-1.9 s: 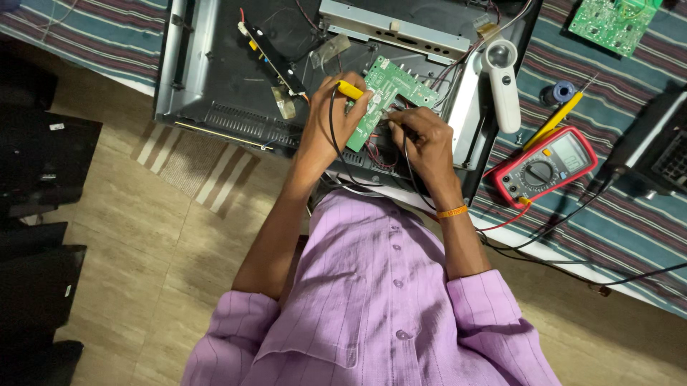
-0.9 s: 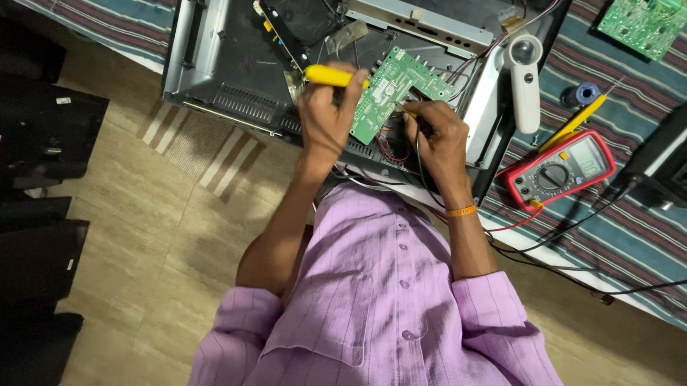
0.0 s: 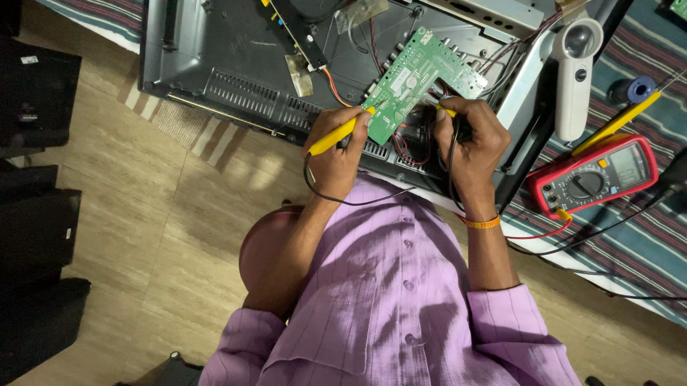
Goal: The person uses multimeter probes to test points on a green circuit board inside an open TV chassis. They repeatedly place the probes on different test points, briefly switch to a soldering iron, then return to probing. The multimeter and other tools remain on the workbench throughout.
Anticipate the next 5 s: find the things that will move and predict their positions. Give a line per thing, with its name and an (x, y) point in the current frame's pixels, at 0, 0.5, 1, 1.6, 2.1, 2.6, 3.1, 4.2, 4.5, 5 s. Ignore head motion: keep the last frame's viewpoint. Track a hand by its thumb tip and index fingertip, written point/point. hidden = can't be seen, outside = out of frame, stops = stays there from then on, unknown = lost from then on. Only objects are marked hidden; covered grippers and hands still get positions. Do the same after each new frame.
yellow multimeter probe: (339, 133) (345, 154) (346, 163) (344, 168) (341, 177) (339, 178) (341, 174) (361, 201) (364, 202) (282, 149)
yellow multimeter probe: (451, 114) (449, 133) (450, 138) (441, 145) (438, 155) (436, 159) (440, 155) (465, 185) (466, 186) (396, 140)
left hand: (366, 117)/(358, 110) (371, 139)/(364, 134) (373, 147)/(365, 143) (369, 153)/(363, 150) (368, 161)/(361, 157) (366, 163)/(359, 158) (368, 159)/(362, 154) (390, 186)/(385, 181) (392, 189)/(386, 183) (311, 138)/(302, 130)
right hand: (444, 110)/(447, 106) (444, 132)/(448, 125) (444, 136)/(446, 130) (435, 144)/(436, 136) (431, 155)/(433, 146) (428, 158)/(430, 149) (431, 154)/(434, 145) (456, 184)/(457, 174) (459, 185)/(461, 174) (387, 139)/(390, 127)

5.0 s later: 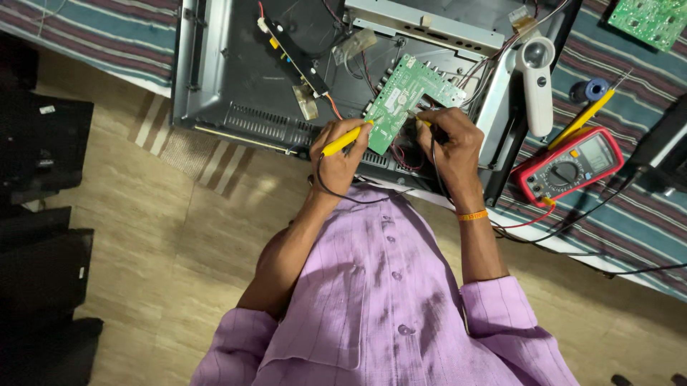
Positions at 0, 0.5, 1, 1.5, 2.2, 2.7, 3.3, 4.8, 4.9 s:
yellow multimeter probe: (346, 138) (283, 116) (270, 111) (289, 103) (287, 111) (283, 118) (279, 119) (273, 118) (273, 119)
yellow multimeter probe: (428, 124) (365, 111) (370, 116) (368, 130) (351, 142) (329, 135) (330, 131) (324, 128) (325, 129)
left hand: (367, 128)/(361, 123) (307, 107)/(302, 101) (299, 102)/(295, 97) (313, 96)/(309, 89) (312, 105)/(308, 98) (307, 111)/(302, 105) (304, 111)/(299, 105) (298, 112)/(292, 104) (298, 113)/(292, 105)
right hand: (421, 124)/(423, 115) (360, 111)/(360, 100) (364, 113)/(364, 106) (364, 128)/(365, 123) (347, 139)/(351, 137) (324, 136)/(329, 131) (324, 132)/(332, 126) (319, 126)/(325, 123) (319, 127)/(326, 124)

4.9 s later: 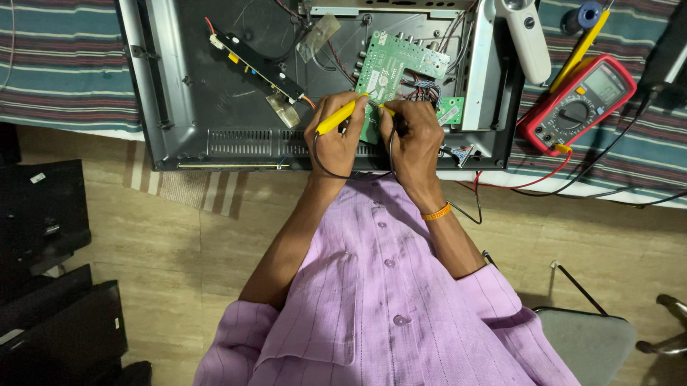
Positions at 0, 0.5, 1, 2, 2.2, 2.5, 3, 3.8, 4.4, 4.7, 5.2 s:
yellow multimeter probe: (340, 115) (338, 119) (341, 118) (341, 122) (338, 123) (337, 122) (338, 125) (339, 130) stops
yellow multimeter probe: (390, 112) (390, 115) (391, 114) (394, 118) (389, 120) (389, 120) (389, 122) (388, 131) stops
left hand: (363, 102)/(357, 96) (361, 105)/(355, 99) (364, 104)/(358, 100) (364, 108)/(358, 104) (362, 110)/(355, 104) (361, 109)/(355, 103) (363, 112)/(356, 108) (361, 116)/(355, 111) stops
right hand: (384, 111)/(390, 107) (383, 115)/(390, 110) (384, 116)/(391, 110) (388, 116)/(395, 113) (384, 120)/(388, 115) (382, 120)/(387, 115) (385, 122)/(389, 116) (380, 129)/(381, 123) (379, 134)/(381, 125) stops

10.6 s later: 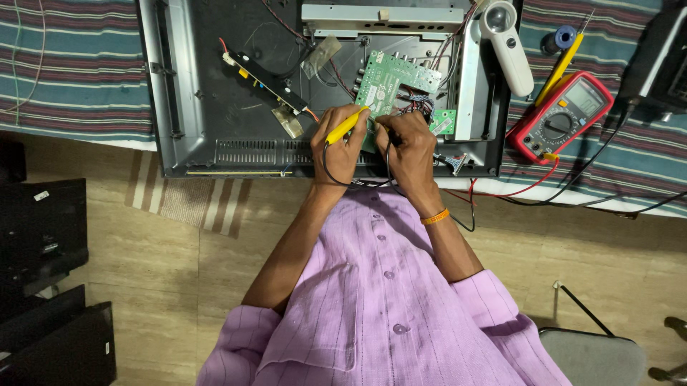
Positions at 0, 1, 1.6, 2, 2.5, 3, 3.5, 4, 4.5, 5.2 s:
yellow multimeter probe: (346, 125) (347, 124) (347, 121) (347, 123) (336, 134) (355, 210) (318, 215) (329, 225) (329, 217) (365, 206)
yellow multimeter probe: (389, 128) (389, 128) (389, 125) (389, 125) (404, 127) (381, 179) (336, 199) (347, 215) (350, 207) (388, 190)
L-shaped green circuit board: (384, 88) (384, 88) (384, 88) (384, 88) (384, 88) (384, 88) (381, 97) (382, 99) (400, 87) (417, 83)
left hand: (365, 114)/(358, 110) (366, 114)/(359, 110) (367, 111)/(359, 106) (367, 111)/(360, 107) (359, 116)/(351, 108) (361, 184)/(367, 153) (336, 198)/(339, 183) (349, 208)/(353, 198) (350, 199)/(356, 189) (380, 197)/(383, 182)
right hand: (379, 129)/(381, 120) (380, 128)/(383, 120) (380, 125)/(382, 117) (380, 126)/(382, 118) (398, 124)/(398, 120) (377, 181)/(382, 167) (418, 95)/(423, 66) (411, 96)/(407, 53) (429, 101)/(448, 69) (439, 103)/(477, 81)

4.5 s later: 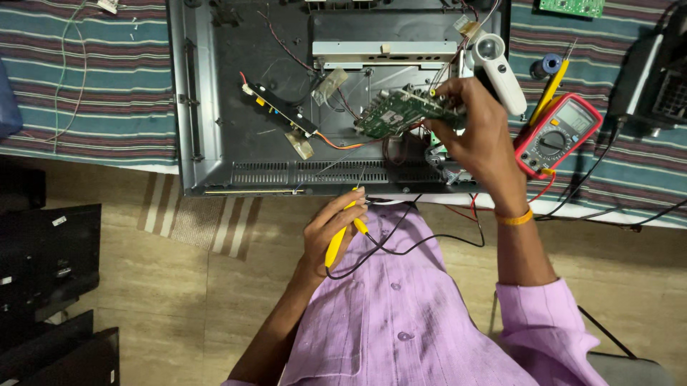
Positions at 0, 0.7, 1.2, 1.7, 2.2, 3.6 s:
yellow multimeter probe: (339, 234) (373, 222) (401, 196) (404, 198) (402, 197) (403, 214)
yellow multimeter probe: (359, 224) (394, 206) (425, 188) (426, 183) (428, 183) (428, 196)
L-shaped green circuit board: (403, 112) (418, 107) (413, 115) (412, 118) (411, 123) (427, 129)
left hand: (359, 217)/(364, 207) (387, 213)/(390, 199) (414, 196)/(410, 189) (414, 192)/(417, 175) (413, 188)/(418, 164) (421, 207)/(422, 188)
right hand: (430, 123)/(445, 95) (439, 125)/(473, 104) (436, 135)/(470, 110) (436, 136)/(470, 110) (436, 139)/(469, 112) (451, 144)/(488, 119)

